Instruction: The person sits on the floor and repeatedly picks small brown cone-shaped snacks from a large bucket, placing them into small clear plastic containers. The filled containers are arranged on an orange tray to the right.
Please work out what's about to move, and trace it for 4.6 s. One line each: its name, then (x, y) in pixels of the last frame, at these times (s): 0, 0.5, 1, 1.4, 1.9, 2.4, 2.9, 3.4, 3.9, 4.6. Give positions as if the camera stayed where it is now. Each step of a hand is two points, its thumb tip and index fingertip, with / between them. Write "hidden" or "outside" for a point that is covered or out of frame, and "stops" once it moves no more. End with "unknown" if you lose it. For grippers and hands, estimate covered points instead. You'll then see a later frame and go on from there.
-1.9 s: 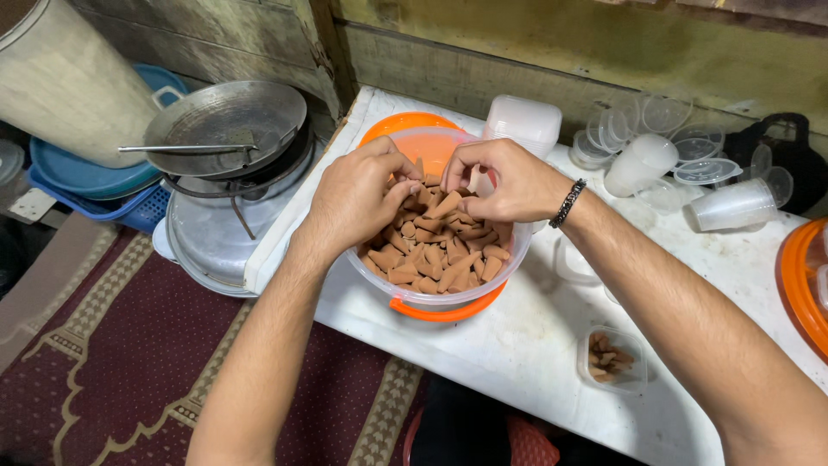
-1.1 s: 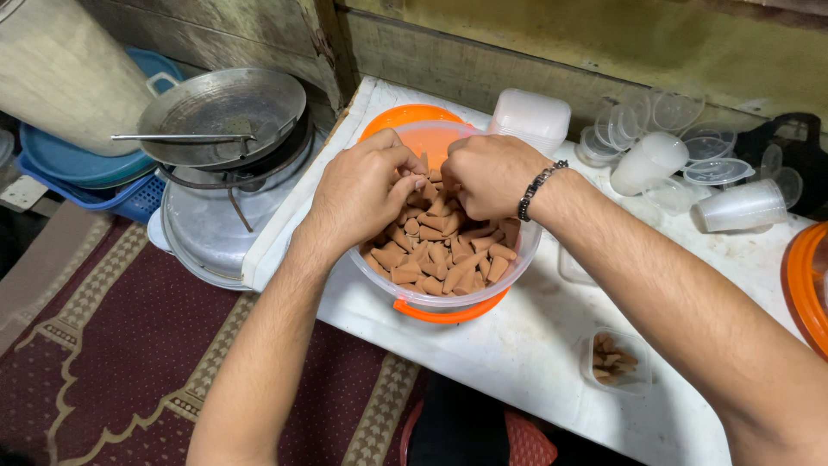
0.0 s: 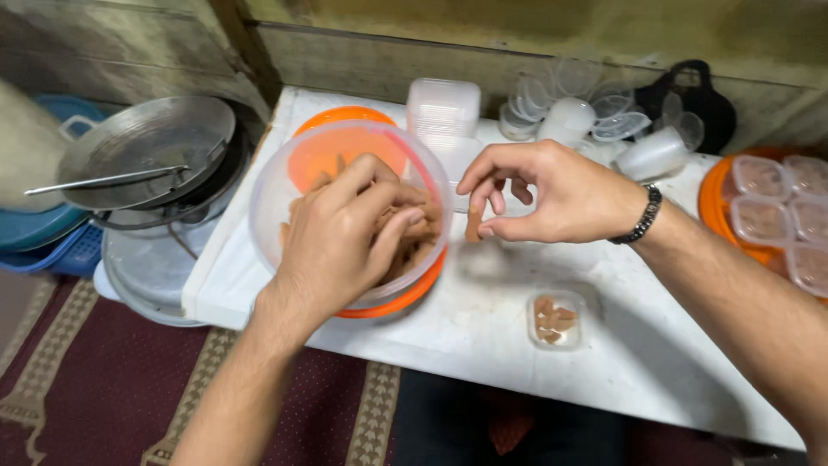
small brown cone: (474, 225) (617, 295) (576, 327) stops
small brown cone: hidden (562, 287) (558, 296) (561, 300) (565, 301) (565, 302) (566, 302) (567, 302) (566, 302) (586, 300)
left hand: (416, 204)/(421, 206) (535, 284)/(540, 276) (535, 297)/(537, 290) (538, 300)/(541, 293) (542, 300)/(545, 293) (543, 301)/(545, 294) (544, 301)/(547, 294) (545, 301)/(548, 294) (544, 301)/(546, 294) (557, 304)/(559, 295)
right hand: (485, 228)/(464, 203) (622, 302)/(613, 281) (592, 333)/(586, 329) (583, 335)/(581, 333) (582, 336)/(577, 335) (586, 333)/(579, 330) (579, 323)/(575, 320) (575, 321)/(579, 323) (597, 319)/(595, 316) (592, 311)/(590, 292)

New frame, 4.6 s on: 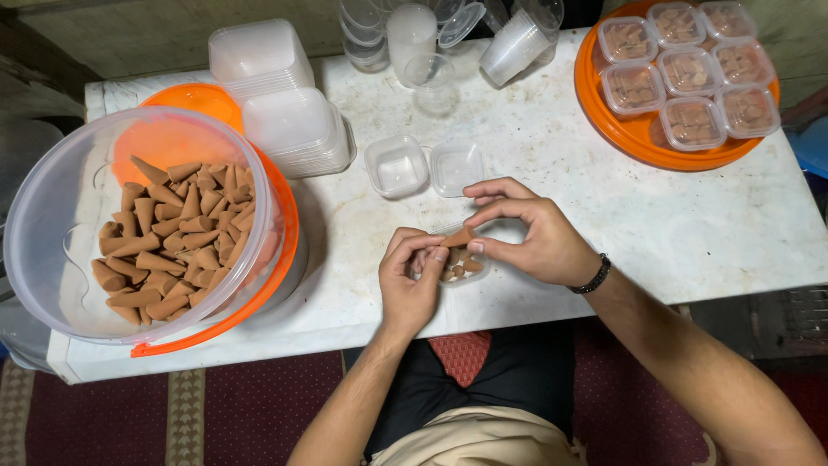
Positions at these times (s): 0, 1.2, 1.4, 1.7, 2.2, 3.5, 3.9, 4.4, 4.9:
left hand: (444, 246)/(444, 237) (427, 238)/(430, 222) (427, 238)/(430, 223) (427, 238)/(430, 222) (426, 238)/(429, 223) (428, 238)/(429, 223) (422, 235)/(424, 220) (305, 318)/(308, 288) (43, 214)/(47, 179)
right hand: (469, 246)/(465, 228) (457, 255)/(453, 249) (458, 258)/(451, 252) (478, 241)/(469, 238) (489, 241)/(478, 240) (470, 240)/(475, 241) (470, 239)/(472, 236) (361, 250)/(354, 239) (181, 199)/(179, 190)

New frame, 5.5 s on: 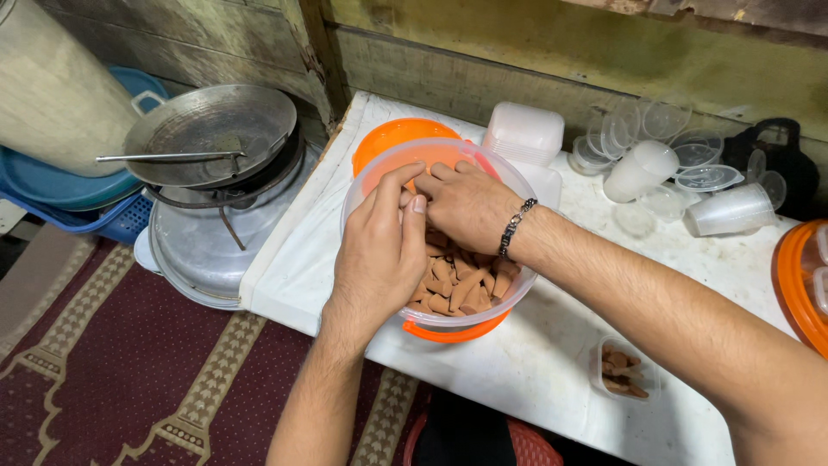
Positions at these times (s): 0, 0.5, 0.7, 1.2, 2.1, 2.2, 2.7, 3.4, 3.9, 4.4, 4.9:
small brown cone: hidden hidden (531, 238) (699, 346) (638, 366) stops
left hand: (409, 196)/(421, 163) (410, 197)/(420, 164) (441, 224)/(452, 197) (641, 329)/(649, 315) (617, 360)/(632, 315) stops
right hand: (432, 218)/(439, 217) (463, 229)/(456, 213) (548, 260)/(541, 234) (702, 363)/(693, 332) (648, 382)/(642, 362) (646, 382)/(639, 362) (642, 381)/(635, 363) (649, 384)/(640, 370) (655, 385)/(645, 366) stops

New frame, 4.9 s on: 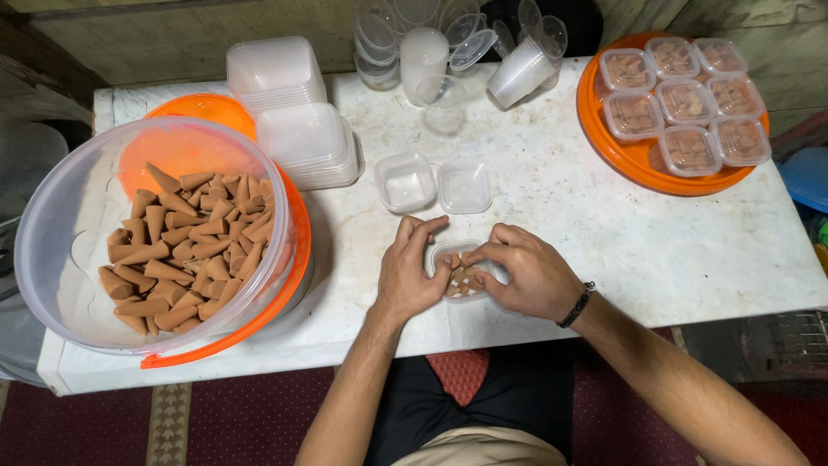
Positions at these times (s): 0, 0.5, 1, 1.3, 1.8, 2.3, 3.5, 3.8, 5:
small brown cone: hidden hidden hidden hidden hidden hidden (485, 250) (499, 273) (459, 280)
left hand: (446, 262)/(446, 221) (441, 257)/(438, 223) (170, 341)/(173, 290) (40, 212)/(37, 167) outside outside/(1, 173) (408, 263)/(420, 253) (433, 253)/(429, 231) (434, 261)/(426, 223)
right hand: (484, 276)/(473, 264) (479, 274)/(469, 255) (311, 261)/(297, 245) (196, 239)/(196, 225) (171, 247)/(170, 225) (170, 253)/(172, 232) (504, 259)/(503, 246) (512, 282)/(512, 267) (466, 288)/(465, 283)

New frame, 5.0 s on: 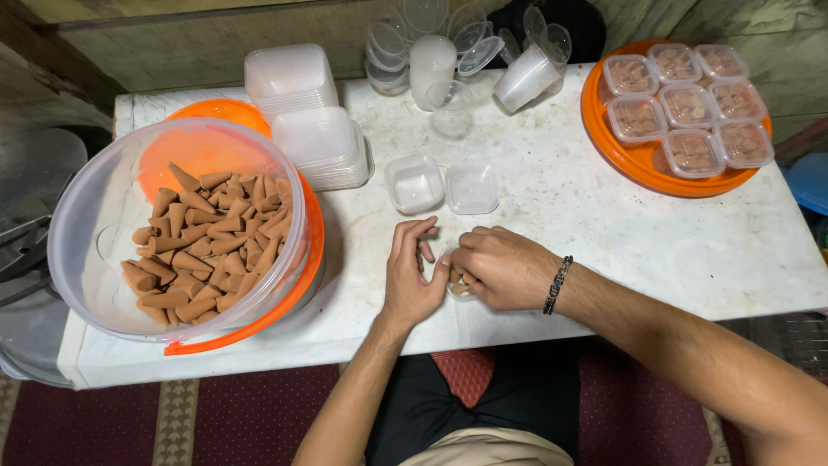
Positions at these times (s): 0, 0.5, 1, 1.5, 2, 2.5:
left hand: (442, 259)/(435, 220) (443, 256)/(436, 221) (445, 255)/(437, 223) (445, 254)/(440, 225) (445, 255)/(441, 227) (463, 291)/(455, 221)

